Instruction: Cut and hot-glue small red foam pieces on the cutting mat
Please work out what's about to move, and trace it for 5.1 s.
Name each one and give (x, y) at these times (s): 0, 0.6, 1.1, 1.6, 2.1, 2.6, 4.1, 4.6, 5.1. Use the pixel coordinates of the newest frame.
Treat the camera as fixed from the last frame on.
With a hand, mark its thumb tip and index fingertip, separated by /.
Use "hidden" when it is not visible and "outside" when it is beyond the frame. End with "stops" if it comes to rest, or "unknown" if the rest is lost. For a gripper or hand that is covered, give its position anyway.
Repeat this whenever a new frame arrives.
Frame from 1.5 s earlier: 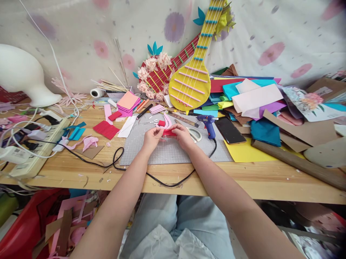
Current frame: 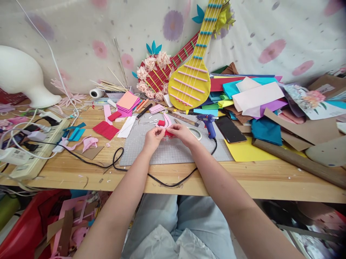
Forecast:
small red piece on a thin stem: (168, 133) (170, 133) (166, 132) (166, 132) (167, 133) (168, 133) (169, 130) (168, 130) (163, 127)
left hand: (167, 130)/(166, 131) (167, 130)/(165, 131) (166, 129)/(165, 130) (166, 129)/(165, 130) (168, 129)/(165, 130) (166, 128)/(160, 127) (166, 128)/(165, 129) (164, 127)/(162, 128) (160, 126)/(159, 127)

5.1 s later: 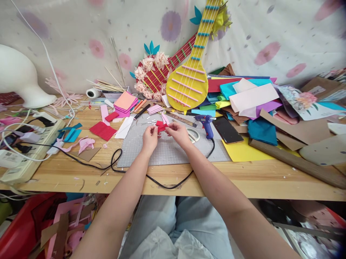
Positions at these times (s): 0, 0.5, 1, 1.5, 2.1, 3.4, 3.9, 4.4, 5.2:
white-handled scissors: (191, 134) (183, 132) (173, 137) (163, 137) (161, 138) (187, 135) hidden hidden hidden
blue hot glue gun: (206, 122) (206, 122) (206, 122) (206, 122) (206, 122) (205, 121) hidden hidden (180, 134)
small red piece on a thin stem: (162, 128) (153, 126) (150, 123) (150, 123) (149, 125) (157, 131) (160, 133) stops
left hand: (158, 127)/(158, 128) (149, 126)/(150, 127) (147, 126)/(148, 126) (147, 127)/(147, 126) (147, 127)/(148, 125) (159, 127)/(158, 129) (161, 129)/(161, 132) stops
right hand: (166, 128)/(165, 129) (185, 134)/(190, 130) (167, 142)/(175, 135) (157, 143)/(168, 133) (155, 141)/(165, 134) (201, 126)/(207, 125) unknown

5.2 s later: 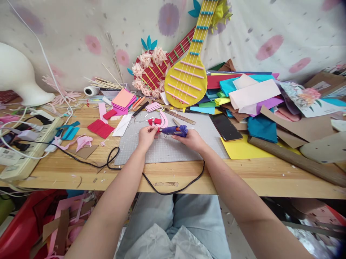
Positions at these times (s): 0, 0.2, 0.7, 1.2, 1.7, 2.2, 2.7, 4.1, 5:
blue hot glue gun: (177, 131) (177, 130) (178, 129) (178, 128) (177, 130) (177, 128) (178, 128) (203, 117) (204, 120)
right hand: (172, 136)/(174, 135) (172, 136)/(174, 135) (172, 134)/(174, 131) (172, 133)/(174, 132) (172, 136)/(174, 134) (172, 133)/(174, 132) (172, 134)/(174, 133) (197, 121)/(206, 118) (152, 129)/(158, 124)

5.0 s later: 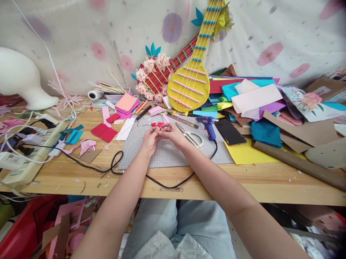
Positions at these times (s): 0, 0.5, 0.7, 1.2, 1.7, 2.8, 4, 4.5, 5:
left hand: (161, 127)/(159, 129) (164, 129)/(165, 130) (163, 129)/(162, 131) (161, 126)/(165, 129) (163, 128)/(163, 132) (163, 128)/(161, 131) (160, 132)/(161, 131) (158, 127)/(158, 133) (159, 129)/(153, 125)
right hand: (156, 134)/(162, 128) (162, 133)/(166, 131) (161, 132)/(162, 134) (162, 134)/(162, 137) (161, 137)/(161, 139) (162, 135)/(163, 139) (191, 135)/(193, 131) (189, 139)/(192, 135) (189, 138)/(192, 135)

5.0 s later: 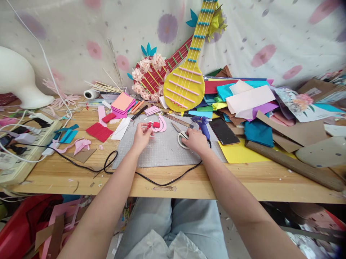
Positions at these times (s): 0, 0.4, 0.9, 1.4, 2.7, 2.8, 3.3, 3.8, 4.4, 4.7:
small red foam square: (156, 124) (156, 124) (156, 124) (153, 134) (150, 148) (150, 148) (148, 146) (148, 141) (148, 136) (159, 134)
curved pink paper strip: (163, 124) (163, 124) (163, 124) (163, 124) (159, 116) (159, 115) (165, 119) stops
thin white-tipped stem: hidden hidden hidden hidden hidden hidden (162, 135) (159, 129) (132, 126) (149, 130)
left hand: (154, 128)/(148, 125) (142, 121)/(140, 116) (151, 129)/(152, 127) (139, 126)/(137, 122) (133, 124)/(133, 120) (134, 125)/(135, 120) (152, 145)/(149, 143) (158, 133)/(158, 128) (136, 125)/(134, 125) (153, 130)/(151, 132)
right hand: (184, 138)/(186, 135) (174, 133)/(175, 131) (158, 124)/(156, 120) (155, 133)/(154, 130) (163, 121)/(161, 121) (164, 122)/(162, 123) (165, 134)/(163, 134) (162, 128)/(161, 130) (151, 136)/(146, 133) (159, 134)/(161, 128)

